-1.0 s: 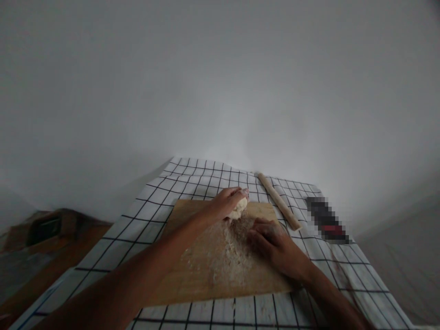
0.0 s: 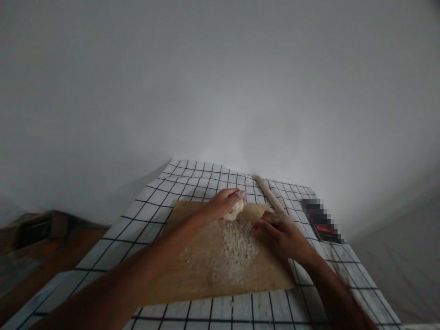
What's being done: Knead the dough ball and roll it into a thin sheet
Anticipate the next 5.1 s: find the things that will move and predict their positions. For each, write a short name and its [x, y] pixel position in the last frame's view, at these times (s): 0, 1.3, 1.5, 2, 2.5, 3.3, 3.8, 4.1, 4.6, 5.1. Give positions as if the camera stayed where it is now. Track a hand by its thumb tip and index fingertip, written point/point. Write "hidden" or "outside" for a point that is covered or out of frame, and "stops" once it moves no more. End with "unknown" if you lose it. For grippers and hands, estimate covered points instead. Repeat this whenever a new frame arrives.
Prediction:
left hand: [249, 194]/[246, 206] [248, 192]/[246, 208] [249, 194]/[246, 210] [250, 196]/[246, 211] [249, 196]/[247, 212] [250, 198]/[247, 212] [251, 198]/[247, 212] [244, 190]/[247, 210] stops
right hand: [259, 220]/[256, 231] [259, 227]/[253, 233] [258, 236]/[260, 249] [255, 245]/[258, 259] [251, 251]/[256, 266] [239, 253]/[244, 265] [233, 246]/[230, 253] [251, 228]/[241, 227] [246, 229]/[237, 228] [235, 243]/[233, 251]

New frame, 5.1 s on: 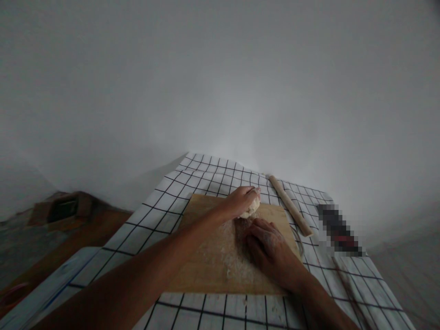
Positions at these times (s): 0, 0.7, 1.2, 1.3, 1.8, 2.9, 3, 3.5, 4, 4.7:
left hand: [262, 189]/[258, 202] [260, 187]/[258, 200] [261, 187]/[258, 200] [261, 187]/[258, 200] [261, 188]/[258, 200] [263, 189]/[259, 199] [263, 189]/[259, 200] [262, 187]/[258, 197] [258, 180]/[254, 191] [258, 183]/[255, 193]
right hand: [251, 241]/[248, 249] [265, 226]/[258, 230] [258, 232]/[253, 237] [259, 234]/[257, 242] [261, 231]/[257, 238] [266, 224]/[262, 229] [266, 226]/[260, 230] [264, 232]/[259, 239] [260, 227]/[253, 230] [264, 228]/[257, 232]

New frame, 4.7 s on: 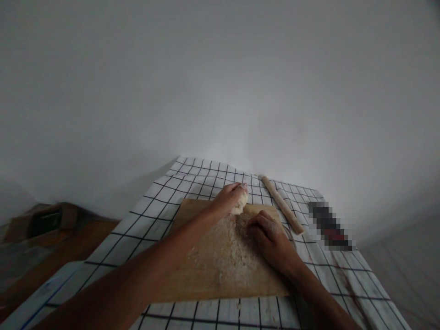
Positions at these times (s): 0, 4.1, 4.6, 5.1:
pale dough ball: [239, 202] [245, 214] [248, 221] [233, 199]
left hand: [249, 184]/[247, 194] [259, 199]/[256, 204] [268, 208]/[267, 220] [248, 181]/[241, 190]
right hand: [256, 230]/[249, 234] [262, 220]/[268, 221] [258, 222]/[266, 214] [252, 249]/[251, 261]

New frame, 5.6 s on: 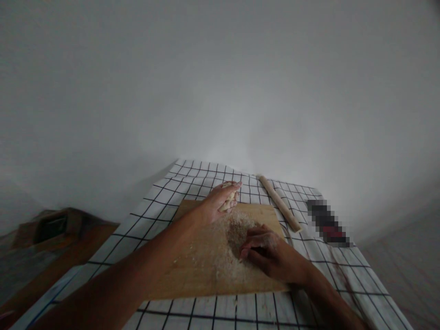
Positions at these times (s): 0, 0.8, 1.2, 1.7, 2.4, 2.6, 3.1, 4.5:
pale dough ball: [229, 199] [230, 199] [231, 198] [239, 209] [234, 205] [234, 207] [235, 207] [239, 215]
left hand: [244, 182]/[236, 191] [244, 184]/[238, 191] [246, 184]/[240, 190] [248, 182]/[250, 200] [250, 189]/[243, 199] [251, 190]/[243, 200] [252, 191]/[244, 201] [252, 194]/[253, 207]
right hand: [246, 252]/[243, 263] [241, 244]/[242, 253] [238, 238]/[235, 244] [253, 220]/[245, 209] [260, 224]/[254, 230] [258, 227]/[252, 232] [264, 221]/[258, 226] [255, 223]/[245, 207]

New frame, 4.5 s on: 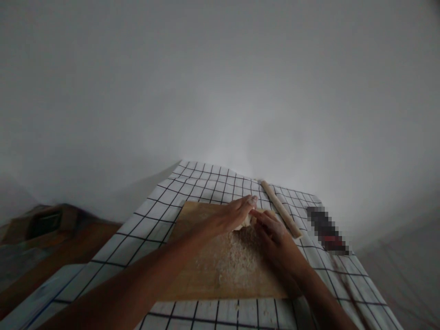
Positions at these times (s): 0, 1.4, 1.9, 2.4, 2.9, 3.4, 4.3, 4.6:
pale dough ball: [243, 219] [243, 215] [243, 214] [238, 208] stops
left hand: [257, 199]/[257, 212] [255, 198]/[252, 208] [254, 194]/[252, 208] [249, 189]/[247, 203] stops
right hand: [258, 228]/[249, 212] [260, 230]/[252, 233] [257, 234]/[252, 239] [263, 221]/[254, 216] [257, 240]/[244, 235] [251, 240]/[238, 226] [254, 234]/[245, 236] [254, 236]/[245, 237]

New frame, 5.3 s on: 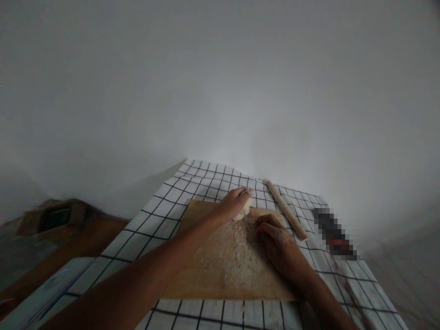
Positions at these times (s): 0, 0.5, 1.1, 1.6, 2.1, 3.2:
pale dough ball: [243, 208] [243, 208] [250, 222] [243, 208] stops
left hand: [254, 190]/[249, 201] [254, 190]/[251, 201] [268, 203]/[263, 215] [255, 192]/[248, 203] [256, 193]/[250, 204] [258, 195]/[251, 206]
right hand: [267, 236]/[258, 241] [271, 243]/[266, 253] [269, 235]/[255, 215] [276, 235]/[267, 241] [275, 240]/[269, 250] [272, 239]/[264, 246]

